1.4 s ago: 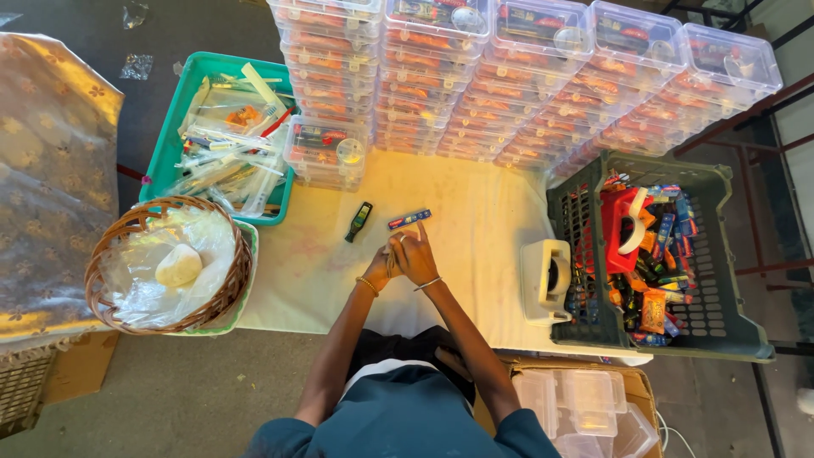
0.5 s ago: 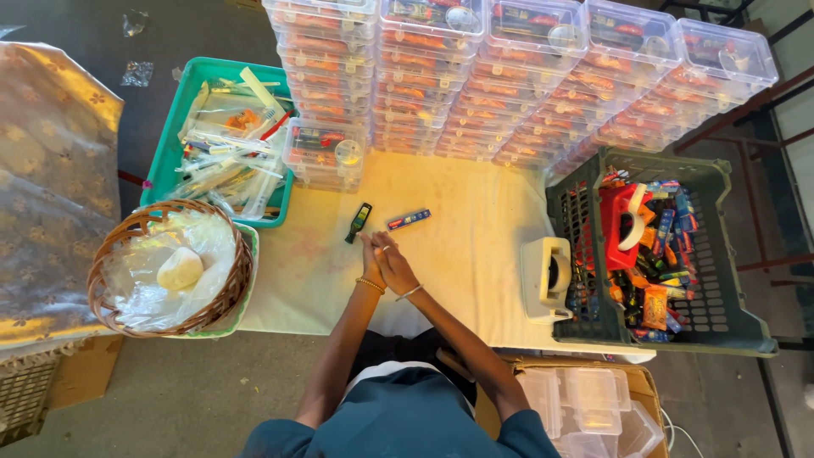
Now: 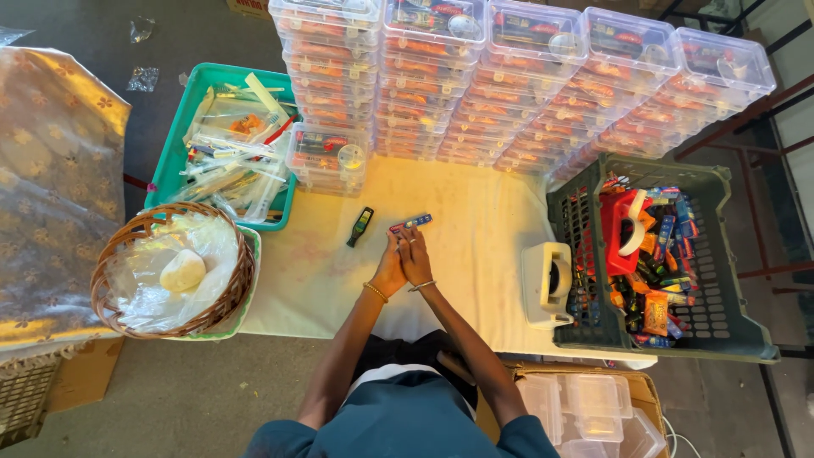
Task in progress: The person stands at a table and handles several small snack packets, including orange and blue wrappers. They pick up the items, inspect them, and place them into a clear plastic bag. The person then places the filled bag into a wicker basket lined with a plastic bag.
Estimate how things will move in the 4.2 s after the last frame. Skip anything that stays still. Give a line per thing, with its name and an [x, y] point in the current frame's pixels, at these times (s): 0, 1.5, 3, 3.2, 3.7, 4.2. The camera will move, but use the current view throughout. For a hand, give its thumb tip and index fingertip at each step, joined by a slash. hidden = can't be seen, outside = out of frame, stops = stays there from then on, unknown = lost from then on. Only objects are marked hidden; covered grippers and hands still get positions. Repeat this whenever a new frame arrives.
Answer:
orange packet: hidden hidden [410, 233] [407, 239] [398, 253] hidden
left hand: [385, 231]/[409, 226] [379, 231]/[411, 237] [390, 241]/[406, 237] [402, 242]/[411, 241] [396, 242]/[408, 243] [375, 233]/[396, 234]

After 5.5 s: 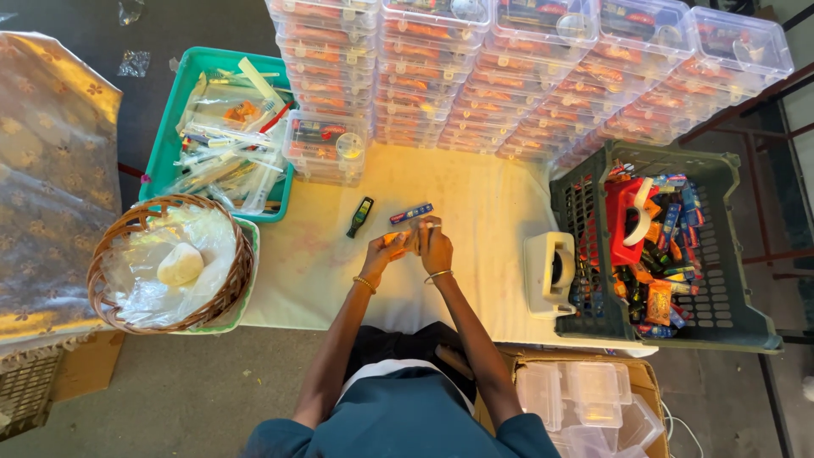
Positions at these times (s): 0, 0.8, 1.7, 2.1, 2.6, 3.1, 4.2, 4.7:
orange packet: [397, 239] [394, 251] [409, 228] [399, 244] [387, 263] [399, 227] [405, 232] [399, 229]
brown wiping cloth: [421, 233] [408, 245] [386, 232] [415, 237] [404, 241] [381, 233] hidden hidden
left hand: [400, 234]/[408, 236] [399, 241]/[406, 233] [367, 225]/[396, 220] [411, 242]/[422, 250] [386, 227]/[416, 241] [360, 229]/[388, 229] [414, 234]/[396, 216] [403, 228]/[397, 214]
right hand: [421, 223]/[423, 222] [419, 224]/[420, 220] [383, 252]/[380, 226] [404, 234]/[416, 224] [404, 236]/[402, 232] [370, 258]/[370, 247] [423, 228]/[399, 222] [384, 244]/[386, 219]

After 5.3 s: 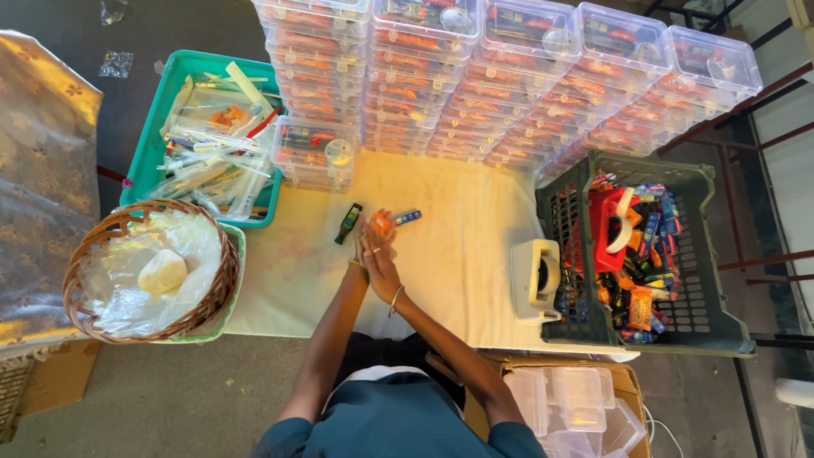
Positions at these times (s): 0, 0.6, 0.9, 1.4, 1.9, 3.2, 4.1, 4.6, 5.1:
orange packet: [382, 225] [389, 266] [357, 255] [302, 239] stops
small black bottle with green label: [348, 223] [348, 223] [348, 223] [357, 219] [359, 238] [378, 247] [375, 245] [376, 251] [392, 245]
brown wiping cloth: hidden [401, 243] [411, 254] [421, 258] [413, 238] [397, 251] [393, 252] [398, 256] [400, 258]
left hand: [356, 211]/[374, 206] [383, 236]/[403, 240] [362, 237]/[367, 238] [362, 245]/[352, 218] [358, 245]/[355, 243] [381, 240]/[369, 234] [391, 244]/[377, 230] [376, 238]/[369, 241] [389, 233]/[381, 228]
right hand: [367, 251]/[362, 230] [401, 237]/[398, 232] [421, 242]/[417, 257] [440, 248]/[428, 249] [432, 233]/[419, 224] [407, 233]/[403, 251] [389, 255]/[396, 241] [381, 257]/[398, 249] [408, 234]/[402, 246]

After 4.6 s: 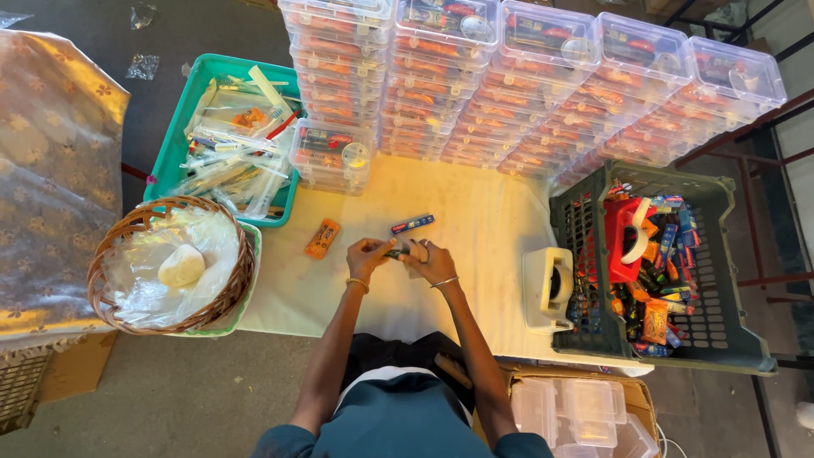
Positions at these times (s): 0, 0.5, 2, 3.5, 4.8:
small black bottle with green label: [394, 253] [411, 248] hidden [400, 251] [403, 249]
brown wiping cloth: [415, 260] [416, 262] [402, 259] [416, 252] [447, 244]
left hand: [393, 241]/[385, 244] [406, 236]/[399, 231] [394, 241]/[401, 265] [406, 245]/[407, 245] [390, 251]/[390, 245]
right hand: [398, 260]/[414, 253] [424, 238]/[418, 250] [397, 267]/[402, 247] [412, 248]/[426, 244] [454, 234]/[452, 242]

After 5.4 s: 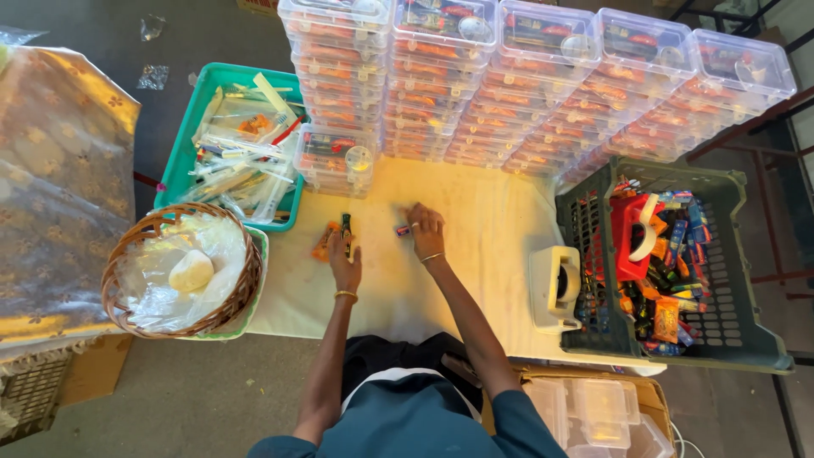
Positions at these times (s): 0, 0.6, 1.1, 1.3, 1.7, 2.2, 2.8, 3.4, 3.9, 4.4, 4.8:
small blue and red box: [410, 228] [425, 223] [443, 254] [428, 247] [416, 247] [417, 248] [410, 226] [416, 249] [407, 243] [405, 246] [405, 250]
brown wiping cloth: [415, 216] [419, 233] [460, 235] [449, 236] [432, 240] [431, 239] [453, 231] [429, 242] [420, 249] stops
left hand: [358, 247]/[351, 235] [413, 246]/[416, 251] [430, 255]/[431, 269] [417, 247]/[417, 253] [408, 238]/[402, 248] [409, 241]/[407, 245] [401, 238]/[401, 232] [408, 240]/[409, 245] [397, 233]/[396, 227] [401, 242]/[402, 233] [400, 239]/[395, 245]
right hand: [414, 230]/[414, 216] [421, 220]/[431, 219] [469, 222]/[469, 222] [450, 224]/[453, 223] [433, 226]/[429, 240] [430, 226]/[431, 239] [478, 221]/[465, 216] [428, 237]/[425, 241] [417, 237]/[417, 239] [404, 260]/[409, 260] [408, 264]/[420, 247]

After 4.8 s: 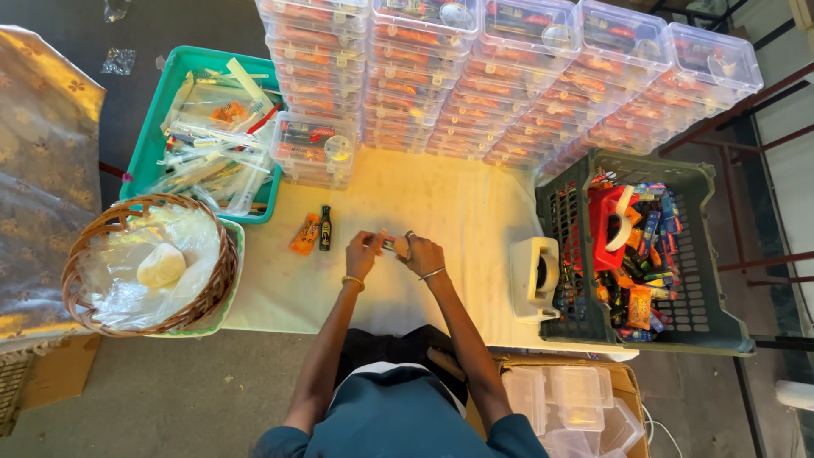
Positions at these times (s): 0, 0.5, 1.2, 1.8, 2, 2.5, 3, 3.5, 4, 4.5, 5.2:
small blue and red box: [392, 244] [417, 251] [400, 252] [402, 249] [385, 240] [387, 244] [389, 249] [386, 252] [405, 248] [396, 245] [387, 253]
brown wiping cloth: [403, 247] [400, 244] [418, 238] [428, 237] [409, 250] [385, 227] [393, 237] [408, 243] [422, 249] [412, 237] [395, 251]
left hand: [386, 234]/[382, 240] [397, 238]/[389, 251] [388, 240]/[389, 256] [384, 243]/[386, 248] [382, 242]/[388, 244] [380, 244]/[388, 244] [381, 234]/[389, 239] [372, 233]/[370, 224] [394, 245]/[392, 239] [388, 249]/[386, 244] [383, 244]/[385, 248]
right hand: [395, 259]/[406, 242] [405, 247]/[404, 234] [406, 230]/[419, 225] [417, 227]/[426, 231] [406, 234]/[416, 236] [391, 245]/[397, 215] [394, 237]/[391, 233] [396, 243]/[395, 243] [425, 229]/[424, 244] [414, 231]/[416, 233] [390, 251]/[392, 245]

